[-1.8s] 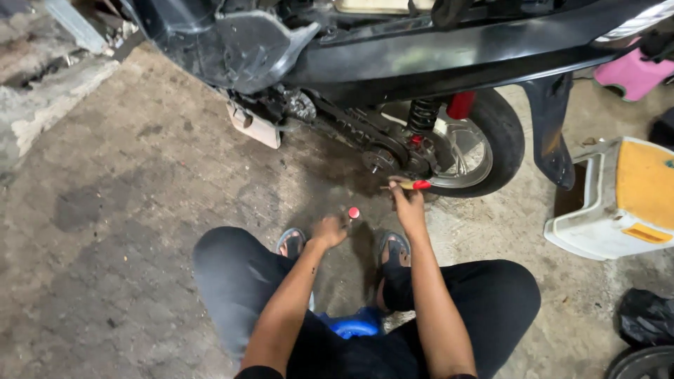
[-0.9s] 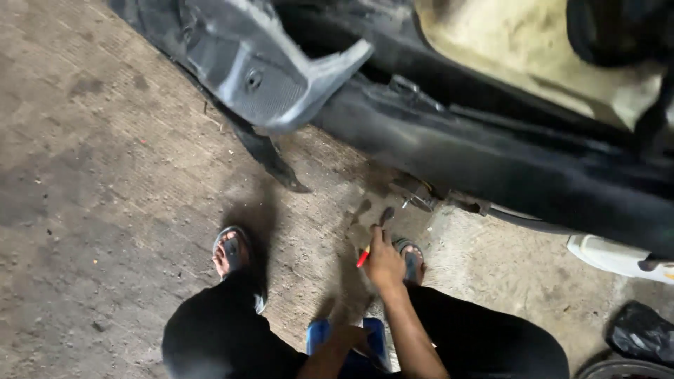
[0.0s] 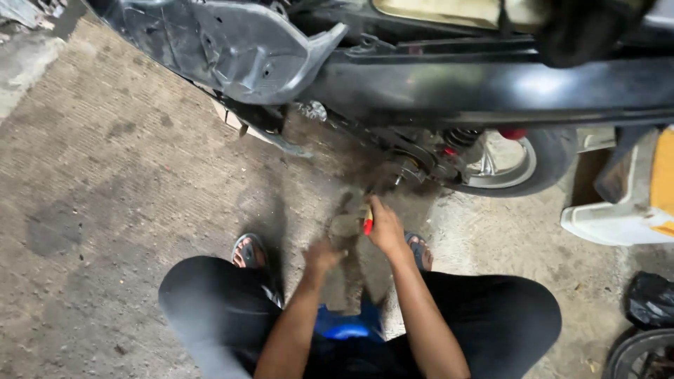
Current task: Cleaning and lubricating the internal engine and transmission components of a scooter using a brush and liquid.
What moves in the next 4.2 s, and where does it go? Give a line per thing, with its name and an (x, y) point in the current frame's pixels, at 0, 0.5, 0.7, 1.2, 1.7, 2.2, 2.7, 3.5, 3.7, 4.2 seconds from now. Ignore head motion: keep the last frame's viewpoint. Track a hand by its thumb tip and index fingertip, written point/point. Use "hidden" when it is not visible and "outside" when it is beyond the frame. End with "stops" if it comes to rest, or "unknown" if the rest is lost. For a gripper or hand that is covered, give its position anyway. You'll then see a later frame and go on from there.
paintbrush with red-tipped wooden handle: (370, 216) (399, 190) (405, 182) (394, 177) (395, 182) (399, 181) (372, 156) (373, 154) (369, 152) (367, 158)
clear plastic bottle with red cap: (347, 226) (342, 198) (328, 181) (298, 164) (302, 159) (304, 174) (309, 178) (312, 190) (316, 188) (318, 187)
left hand: (348, 253)/(326, 236) (357, 215)/(338, 180) (339, 198)/(322, 159) (318, 184)/(325, 148) (322, 178)/(341, 155) (321, 190)/(334, 159) (328, 200)/(329, 162) (329, 210)/(334, 178) stops
right hand: (363, 223)/(365, 201) (382, 177)/(380, 171) (394, 176)/(396, 164) (383, 170)/(388, 168) (387, 177)/(389, 176) (397, 175)/(396, 177) (369, 163)/(369, 147) (368, 165)/(371, 149) (369, 163)/(370, 144) (362, 173)/(365, 156)

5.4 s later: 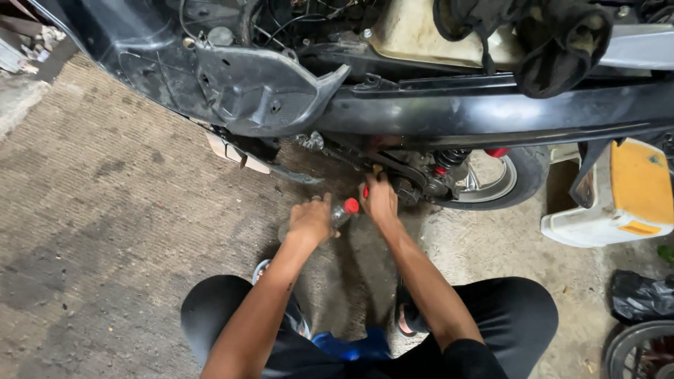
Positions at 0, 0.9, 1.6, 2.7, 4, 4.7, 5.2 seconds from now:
paintbrush with red-tipped wooden handle: (370, 182) (365, 182) (359, 174) (353, 176) (346, 172) (353, 170) (341, 165)
right hand: (362, 185)/(365, 177) (358, 183)/(369, 171) (354, 184)/(358, 175) (348, 181)/(350, 169) (341, 179)/(342, 166) (344, 174)/(353, 160) (331, 166)/(335, 155)

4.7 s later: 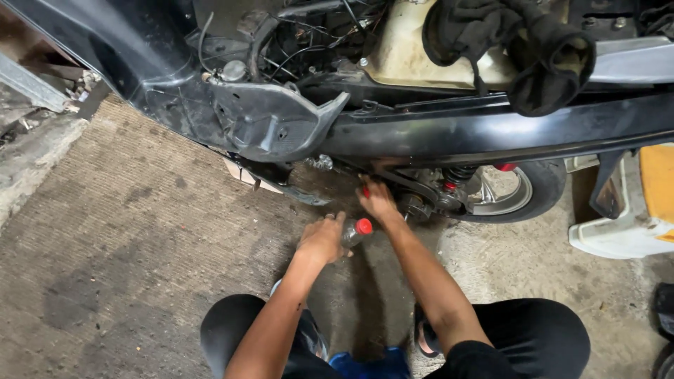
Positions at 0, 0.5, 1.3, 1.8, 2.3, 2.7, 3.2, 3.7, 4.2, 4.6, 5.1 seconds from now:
paintbrush with red-tipped wooden handle: (364, 187) (353, 183) (364, 191) (354, 185) (349, 179) (359, 192) (366, 197) (369, 199) (380, 199) (363, 189) (359, 185)
clear plastic bottle with red cap: (338, 236) (337, 237) (336, 237) (336, 237) (337, 235) (335, 237) (340, 232) (341, 228) (349, 226) (352, 224) (343, 218)
left hand: (341, 253)/(341, 214) (339, 252)/(340, 215) (343, 256)/(337, 217) (339, 255)/(337, 217) (345, 253)/(339, 216) (344, 255)/(336, 216) (346, 249)/(341, 210) (351, 244)/(342, 207) (363, 240)/(349, 203) (365, 241)/(353, 205) (358, 233)/(342, 200)
right hand: (356, 191)/(365, 177) (344, 184)/(347, 172) (356, 199)/(362, 182) (346, 187)/(349, 177) (339, 181)/(340, 172) (352, 198)/(356, 186) (362, 202)/(362, 189) (363, 202)/(363, 188) (372, 207)/(373, 198) (359, 196)/(356, 175) (350, 192)/(352, 180)

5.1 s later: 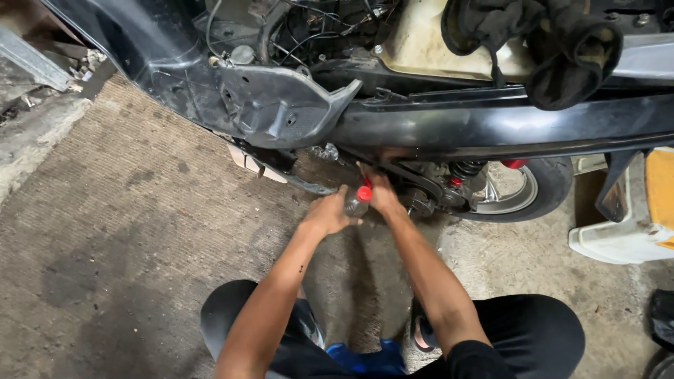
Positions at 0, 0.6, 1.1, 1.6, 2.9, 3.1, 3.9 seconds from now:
left hand: (361, 222)/(345, 189) (354, 221)/(339, 187) (356, 221)/(341, 188) (356, 221)/(342, 187) (352, 226)/(340, 191) (346, 222)/(341, 190) (353, 229)/(342, 195)
right hand: (354, 182)/(356, 170) (346, 169)/(349, 170) (355, 181)/(354, 162) (358, 185)/(360, 165) (358, 187)/(359, 164) (353, 181)/(352, 159) (365, 191)/(360, 164)

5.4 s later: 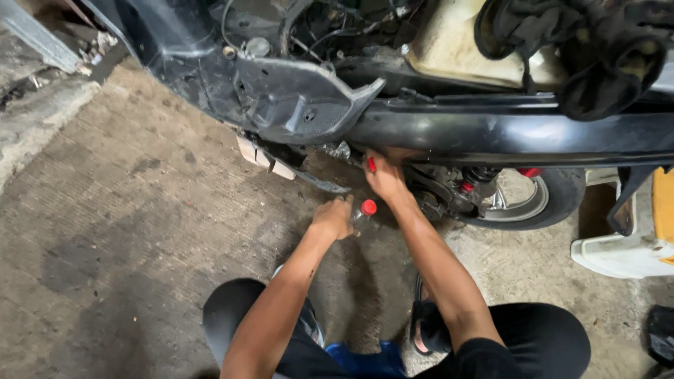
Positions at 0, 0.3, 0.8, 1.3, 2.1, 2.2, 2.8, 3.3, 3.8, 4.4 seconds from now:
paintbrush with red-tipped wooden handle: (371, 161) (371, 161) (374, 164) (370, 159) (372, 168) (382, 173) (357, 160) (380, 172) (374, 183) (389, 188)
right hand: (361, 163)/(365, 153) (361, 167)/(368, 157) (363, 164)/(368, 153) (360, 158)/(365, 151) (365, 171)/(361, 154) (375, 175)/(375, 165) (349, 164)/(347, 146) (374, 174)/(369, 160) (367, 187)/(365, 176) (382, 191)/(387, 197)

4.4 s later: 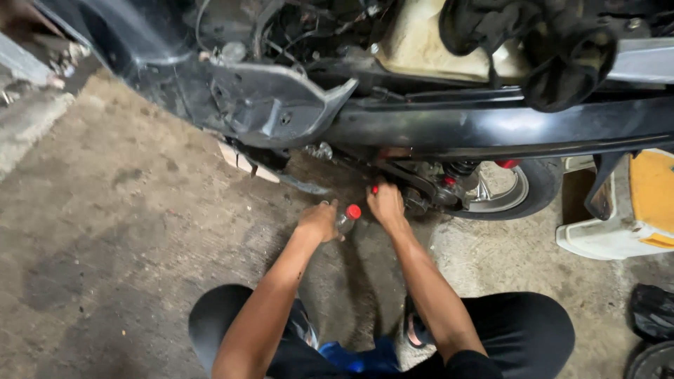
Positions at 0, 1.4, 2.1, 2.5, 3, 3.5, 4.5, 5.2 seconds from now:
paintbrush with red-tipped wooden handle: (376, 185) (372, 201) (345, 182) (349, 182) (345, 181) (338, 175) (324, 166) (329, 171)
right hand: (369, 188)/(375, 194) (369, 203)/(370, 187) (339, 190)/(336, 171) (341, 183)/(338, 169) (337, 188)/(337, 179) (335, 186)/(330, 165) (314, 171)/(311, 157) (321, 180)/(321, 168)

